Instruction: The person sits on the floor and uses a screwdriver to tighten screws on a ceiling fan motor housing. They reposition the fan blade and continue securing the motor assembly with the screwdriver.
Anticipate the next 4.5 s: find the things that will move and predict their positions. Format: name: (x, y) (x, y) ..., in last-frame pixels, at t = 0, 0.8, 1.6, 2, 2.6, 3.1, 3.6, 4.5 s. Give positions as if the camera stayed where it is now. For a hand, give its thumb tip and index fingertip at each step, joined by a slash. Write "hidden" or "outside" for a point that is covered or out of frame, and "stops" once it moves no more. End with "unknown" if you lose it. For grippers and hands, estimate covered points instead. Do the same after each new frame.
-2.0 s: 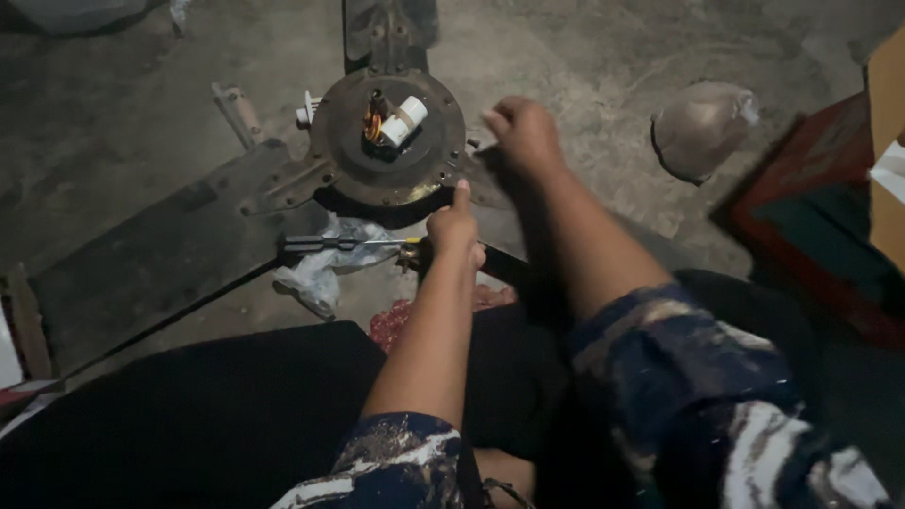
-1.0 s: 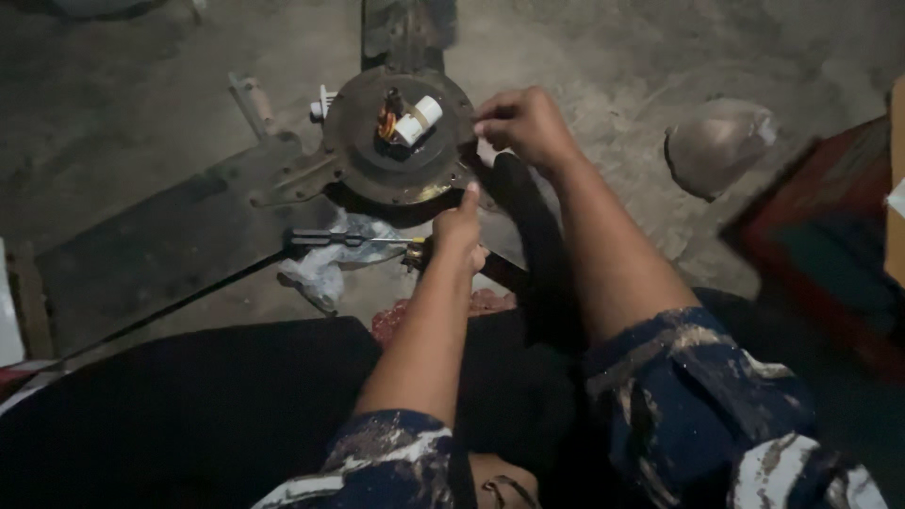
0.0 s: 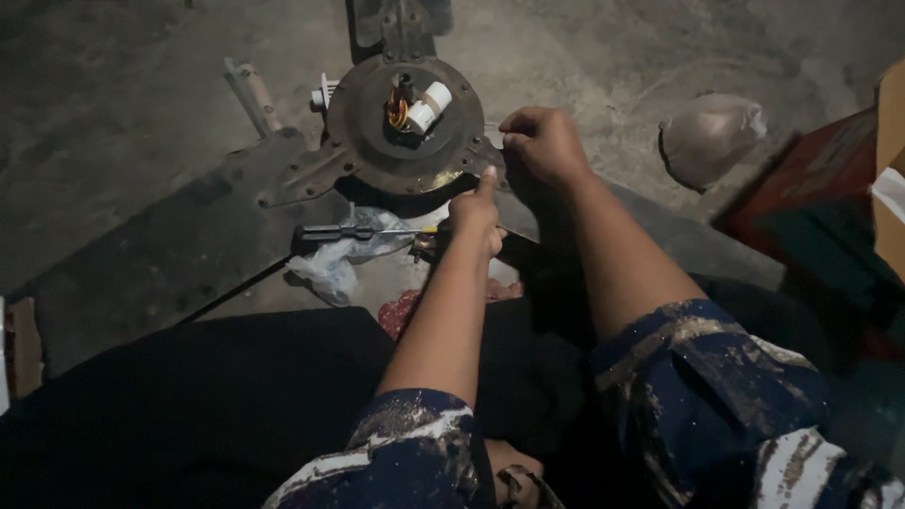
small metal screw: (494, 135) (497, 133) (507, 89) (481, 98) (478, 105) stops
right hand: (509, 141)/(507, 129) (508, 138)/(498, 124) (508, 93)/(507, 90) (487, 97)/(492, 93) (483, 105)/(490, 97) (489, 101)/(496, 97) (487, 103)/(496, 96) (493, 114)/(493, 101)

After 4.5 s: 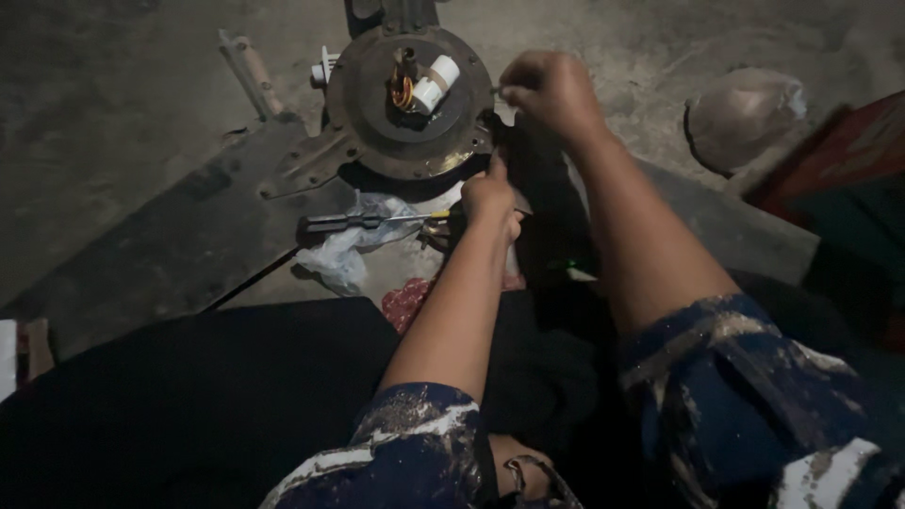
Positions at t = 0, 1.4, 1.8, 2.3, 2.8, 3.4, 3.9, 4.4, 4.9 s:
black-handled screwdriver: (362, 221) (362, 221) (362, 221) (362, 221) (362, 221) (387, 210) (387, 186) (595, 120) (591, 70)
dark metal fan blade: (665, 209) (638, 207) (637, 212) (635, 217) (639, 212) (643, 222) (654, 221) (619, 210) (619, 210)
left hand: (498, 151)/(510, 173) (476, 181)/(486, 177) (481, 181)/(490, 174) (486, 178)/(497, 173) (475, 156)/(491, 141) (508, 155)/(517, 181) (509, 159)/(522, 171) (484, 171)/(479, 149) (423, 155)/(422, 96)
right hand: (507, 96)/(506, 82) (486, 147)/(481, 135) (468, 151)/(484, 137) (465, 157)/(487, 142) (479, 140)/(491, 130) (380, 232)/(376, 226) (400, 192)/(375, 173) (624, 118)/(637, 106) (605, 68)/(620, 55)

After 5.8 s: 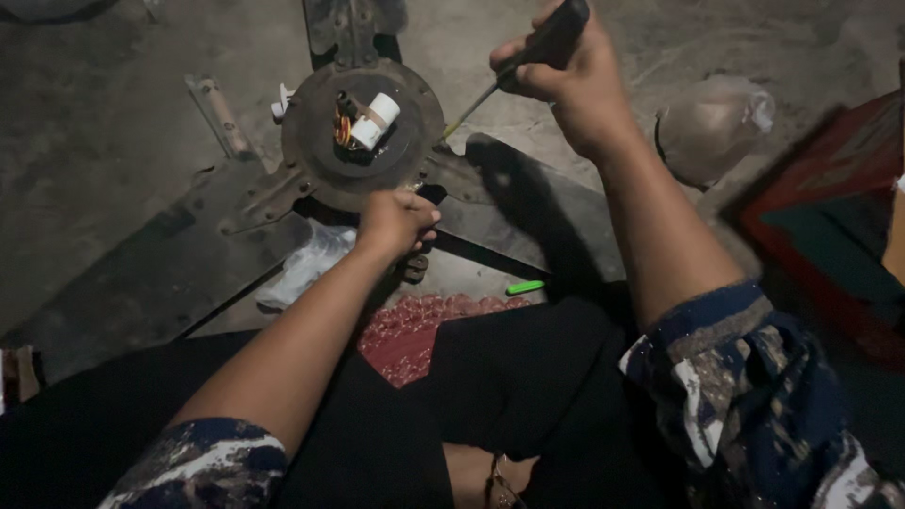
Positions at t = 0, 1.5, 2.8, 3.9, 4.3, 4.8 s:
black-handled screwdriver: (516, 68) (464, 92) (456, 93) (417, 107) (403, 123) (408, 126)
dark metal fan blade: (580, 229) (580, 229) (580, 229) (620, 246) (569, 240) (568, 237)
left hand: (437, 215)/(436, 218) (447, 127)/(426, 101) (450, 110)/(449, 78) (415, 60)/(379, 42) (399, 82)/(366, 99) (401, 81)/(368, 103)
right hand: (525, 77)/(540, 26) (458, 103)/(471, 68) (443, 111)/(465, 67) (517, 226)/(517, 203) (514, 178)/(542, 135) (504, 191)/(533, 167)

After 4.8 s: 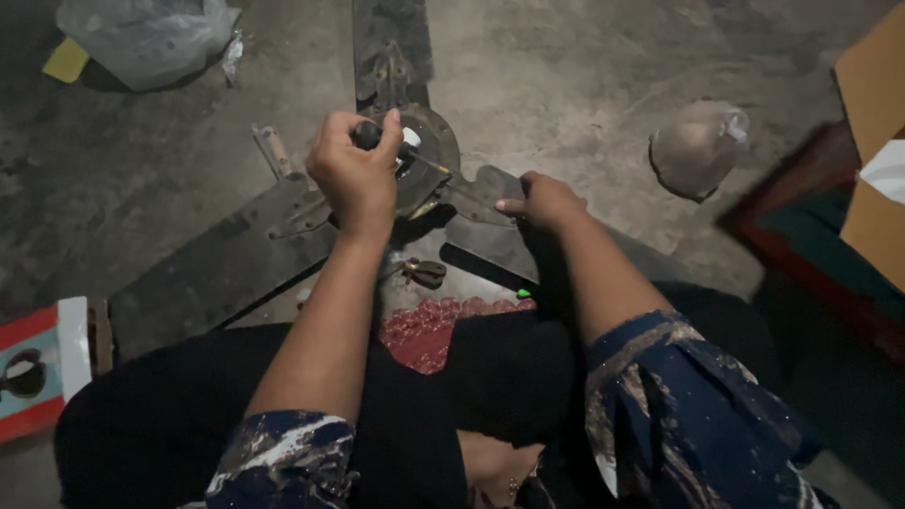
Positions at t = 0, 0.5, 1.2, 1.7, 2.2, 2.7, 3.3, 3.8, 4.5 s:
black-handled screwdriver: (400, 150) (406, 147) (415, 146) (419, 150) (411, 141) (412, 139) (420, 138) (428, 138) hidden
dark metal fan blade: (557, 249) (556, 251) (554, 250) (557, 252) (553, 249) (554, 249) (557, 248) (564, 248) (588, 239)
left hand: (395, 114)/(368, 132) (408, 111)/(381, 129) (418, 114)/(390, 125) (426, 121)/(383, 84) (398, 119)/(372, 70) (408, 115)/(379, 80) (431, 114)/(405, 73) (435, 110)/(413, 67) (441, 110)/(417, 67)
right hand: (497, 209)/(525, 187) (495, 212)/(521, 189) (496, 212)/(522, 194) (497, 212)/(524, 196) (502, 185)/(511, 143) (507, 197)/(517, 163) (506, 201)/(514, 181) (507, 256)/(524, 172) (555, 186)/(594, 196)

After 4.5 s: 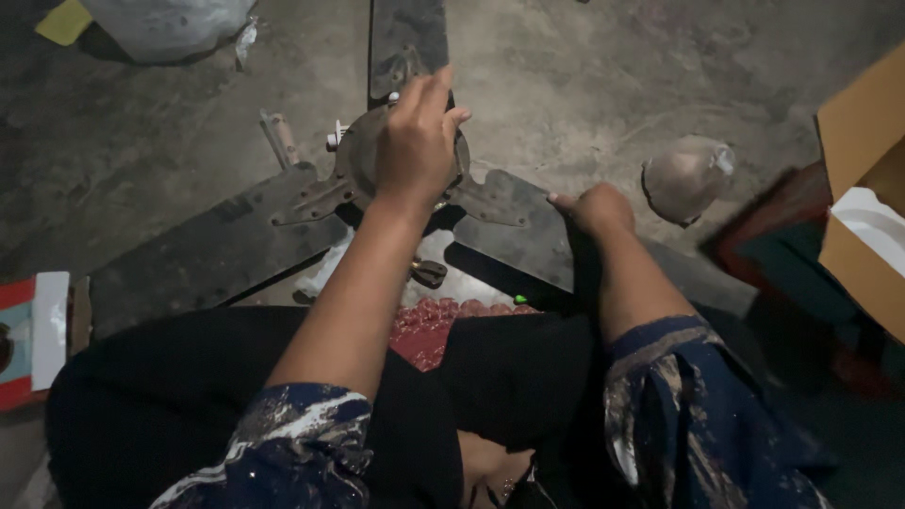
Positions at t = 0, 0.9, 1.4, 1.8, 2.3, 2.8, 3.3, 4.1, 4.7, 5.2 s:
black-handled screwdriver: hidden hidden (450, 139) (441, 135) (445, 138) (444, 139) (439, 132) (463, 116) (465, 116) (445, 113)
left hand: (466, 113)/(450, 70) (472, 115)/(455, 73) (459, 113)/(443, 72) (450, 111)/(427, 67) (454, 113)/(433, 73) (454, 114)/(433, 73) (433, 113)/(422, 64) (474, 93)/(472, 47) (479, 102)/(468, 58) (438, 93)/(438, 50)
right hand: (553, 201)/(588, 214) (552, 198)/(593, 207) (553, 202)/(595, 209) (570, 198)/(592, 209) stops

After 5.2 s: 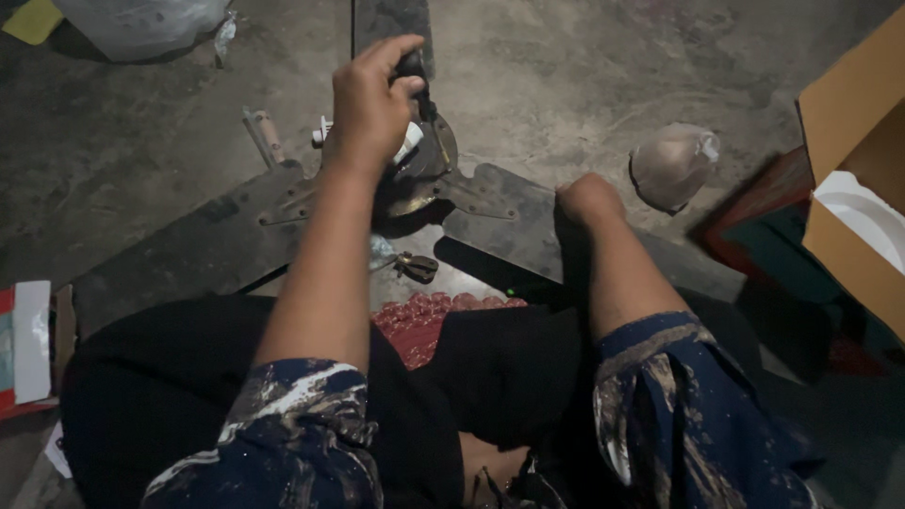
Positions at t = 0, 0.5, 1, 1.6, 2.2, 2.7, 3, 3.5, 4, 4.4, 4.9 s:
left hand: (418, 86)/(416, 40) (433, 72)/(420, 41) (433, 82)/(430, 43) (422, 80)/(408, 51) (418, 85)/(406, 54) (434, 89)/(424, 56) (410, 88)/(419, 41) (429, 70)/(396, 17) (401, 78)/(373, 41) (396, 87)/(395, 48) (412, 90)/(406, 57)
right hand: (559, 188)/(582, 193) (560, 189)/(583, 195) (559, 190)/(582, 195) (561, 189)/(583, 196) (561, 188)/(583, 197) (564, 190)/(584, 193) (561, 189)/(578, 192) (560, 189)/(576, 191) (543, 192)/(556, 185) (505, 162)/(515, 131) (439, 105)/(424, 34)

